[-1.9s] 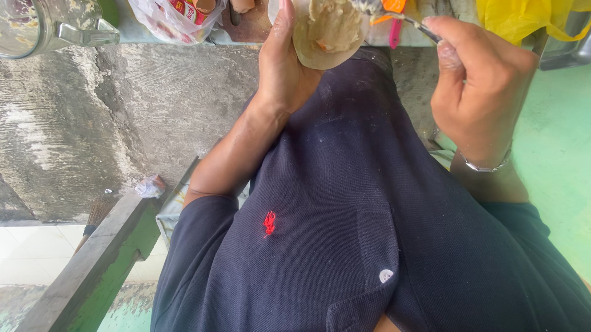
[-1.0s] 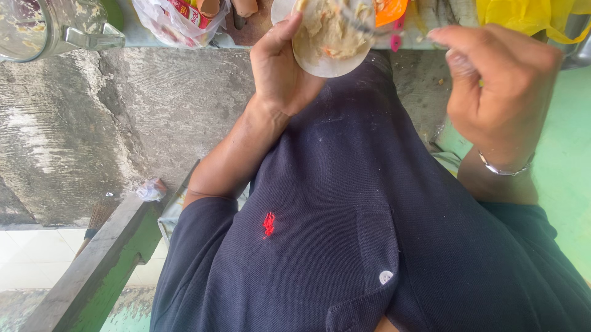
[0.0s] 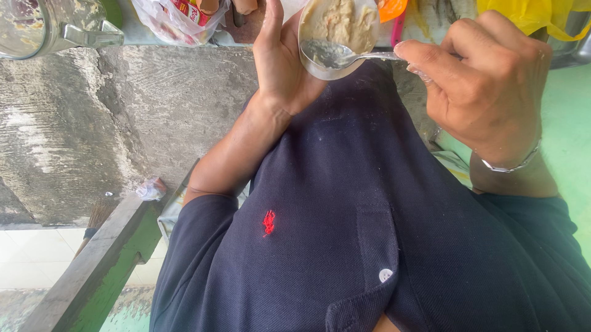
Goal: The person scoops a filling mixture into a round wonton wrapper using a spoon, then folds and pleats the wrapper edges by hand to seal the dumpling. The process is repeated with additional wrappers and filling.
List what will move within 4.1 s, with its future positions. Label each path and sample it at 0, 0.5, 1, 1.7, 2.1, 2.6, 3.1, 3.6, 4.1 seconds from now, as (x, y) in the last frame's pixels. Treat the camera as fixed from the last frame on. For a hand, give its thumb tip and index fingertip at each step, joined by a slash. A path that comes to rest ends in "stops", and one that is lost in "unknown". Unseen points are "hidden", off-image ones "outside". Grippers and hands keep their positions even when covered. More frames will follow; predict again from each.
round wonton wrapper with filling: (339, 33) (340, 36) (338, 31) (335, 24) (331, 25) (321, 25) (314, 21) (314, 20) (316, 17)
metal spoon: (374, 55) (418, 42) (379, 44) (387, 54) (385, 61) (388, 42) (388, 39) (386, 44) (418, 10)
left hand: outside (283, 10)/outside unknown
right hand: (435, 63)/(409, 53) (472, 61)/(459, 52) (424, 68)/(414, 57) (453, 63)/(438, 56) (444, 62)/(432, 57) (463, 48)/(439, 37) (469, 46)/(426, 38) (460, 49)/(418, 43) (495, 54)/(476, 23)

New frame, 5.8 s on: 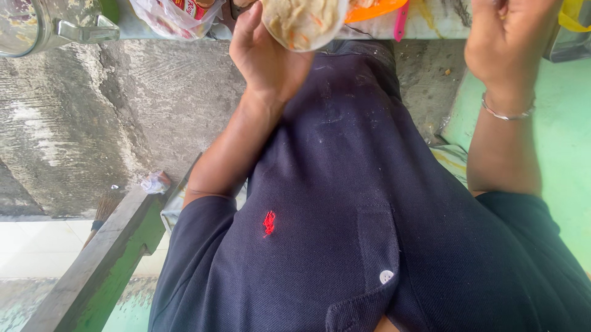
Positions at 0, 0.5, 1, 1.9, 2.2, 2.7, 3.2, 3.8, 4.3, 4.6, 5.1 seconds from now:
round wonton wrapper with filling: (305, 14) (281, 26) (279, 28) (309, 16) (308, 5) (292, 13) (292, 14) (345, 21) (352, 38) (348, 37) (354, 35)
metal spoon: hidden hidden hidden (425, 10) (419, 9) (376, 20) (375, 19) (406, 19) (411, 31) (427, 29) (428, 26)
left hand: (249, 8)/outside (248, 13)/outside (249, 17)/(277, 0) outside outside outside outside outside outside outside outside

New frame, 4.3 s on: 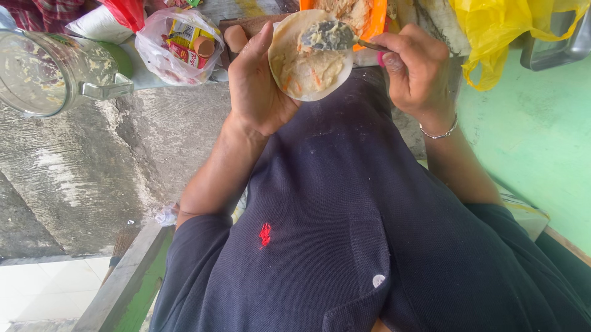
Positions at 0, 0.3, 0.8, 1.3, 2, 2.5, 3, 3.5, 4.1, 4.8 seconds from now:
round wonton wrapper with filling: (310, 55) (306, 55) (314, 53) (304, 49) (303, 48) (301, 47) (301, 47) (301, 53) (299, 56) (305, 66)
metal spoon: (364, 43) (377, 40) (377, 38) (380, 39) (359, 48) (350, 55) (375, 31) (362, 45) (378, 42) (387, 33)
left hand: (263, 26)/(313, 17) (262, 25)/(312, 14) (271, 24)/(316, 14) (268, 34)/(299, 21) (265, 35)/(296, 22) (263, 37)/(291, 18) (259, 39)/(291, 17) (254, 41)/(290, 23) (243, 49)/(285, 33) (249, 54)/(302, 35)
right hand: (385, 49)/(380, 41) (404, 46)/(395, 36) (406, 43)/(398, 34) (414, 50)/(407, 46) (402, 61)/(388, 51) (395, 69)/(378, 53) (409, 61)/(391, 46) (408, 58)/(392, 46) (420, 51)/(405, 44) (428, 44)/(417, 37)

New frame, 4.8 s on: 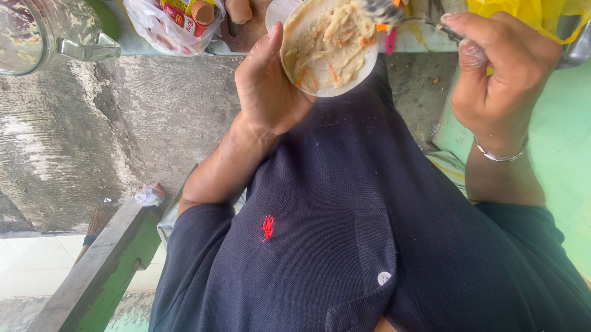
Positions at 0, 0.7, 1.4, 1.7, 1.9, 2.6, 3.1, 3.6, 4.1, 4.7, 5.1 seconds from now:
round wonton wrapper with filling: (330, 47) (326, 53) (328, 55) (327, 51) (328, 50) (325, 45) (318, 36) (312, 28) stops
metal spoon: (423, 20) (410, 30) (408, 29) (393, 55) (391, 65) (403, 54) (407, 44) (403, 41) (401, 45) (401, 44) (423, 29)
left hand: (270, 27)/(330, 11) (280, 22)/(328, 17) (282, 21)/(332, 16) (285, 19)/(336, 14) (282, 19)/(333, 11) (279, 18)/(326, 8) (269, 14)/(311, 2) (259, 10)/outside (257, 8)/outside (253, 6)/outside (251, 12)/outside
right hand: (467, 38)/(456, 28) (474, 49)/(454, 36) (467, 51)/(448, 41) (455, 61)/(432, 53) (444, 62)/(430, 56) (453, 59)/(433, 50) (466, 54)/(425, 48) (467, 49)/(425, 36) (461, 50)/(420, 42) (470, 56)/(424, 44) (479, 46)/(447, 33)

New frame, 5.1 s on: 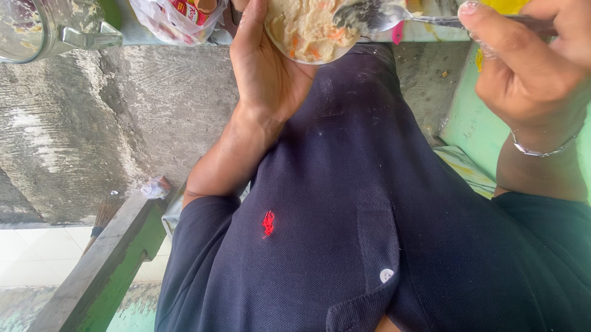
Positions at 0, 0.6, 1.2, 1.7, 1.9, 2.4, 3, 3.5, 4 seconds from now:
round wonton wrapper with filling: (312, 18) (310, 16) (315, 18) (313, 14) (303, 9) (301, 7) (309, 8) (330, 23) (337, 31)
metal spoon: (434, 20) (438, 25) (429, 16) (445, 19) (432, 33) (423, 42) (461, 15) (455, 22) (450, 14)
left hand: (253, 1)/outside outside outside outside outside outside (246, 1)/outside outside outside
right hand: (493, 39)/(460, 25) (492, 37)/(472, 21) (489, 39)/(476, 29) (493, 36)/(483, 34) (480, 48)/(470, 51) (471, 53)/(463, 57) (516, 53)/(505, 36) (520, 43)/(504, 26) (520, 38)/(502, 22)

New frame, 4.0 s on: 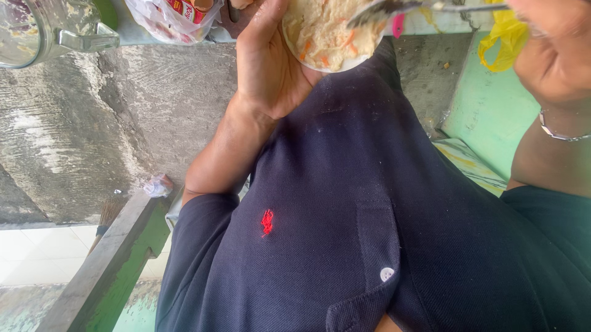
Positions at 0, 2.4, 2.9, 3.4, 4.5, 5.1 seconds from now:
round wonton wrapper with filling: (332, 27) (348, 51) (355, 53) (350, 35) (291, 10) (319, 24)
metal spoon: (448, 7) hidden hidden hidden hidden outside
left hand: outside (301, 10)/(358, 11) (306, 11)/(358, 17) outside outside (264, 18)/outside

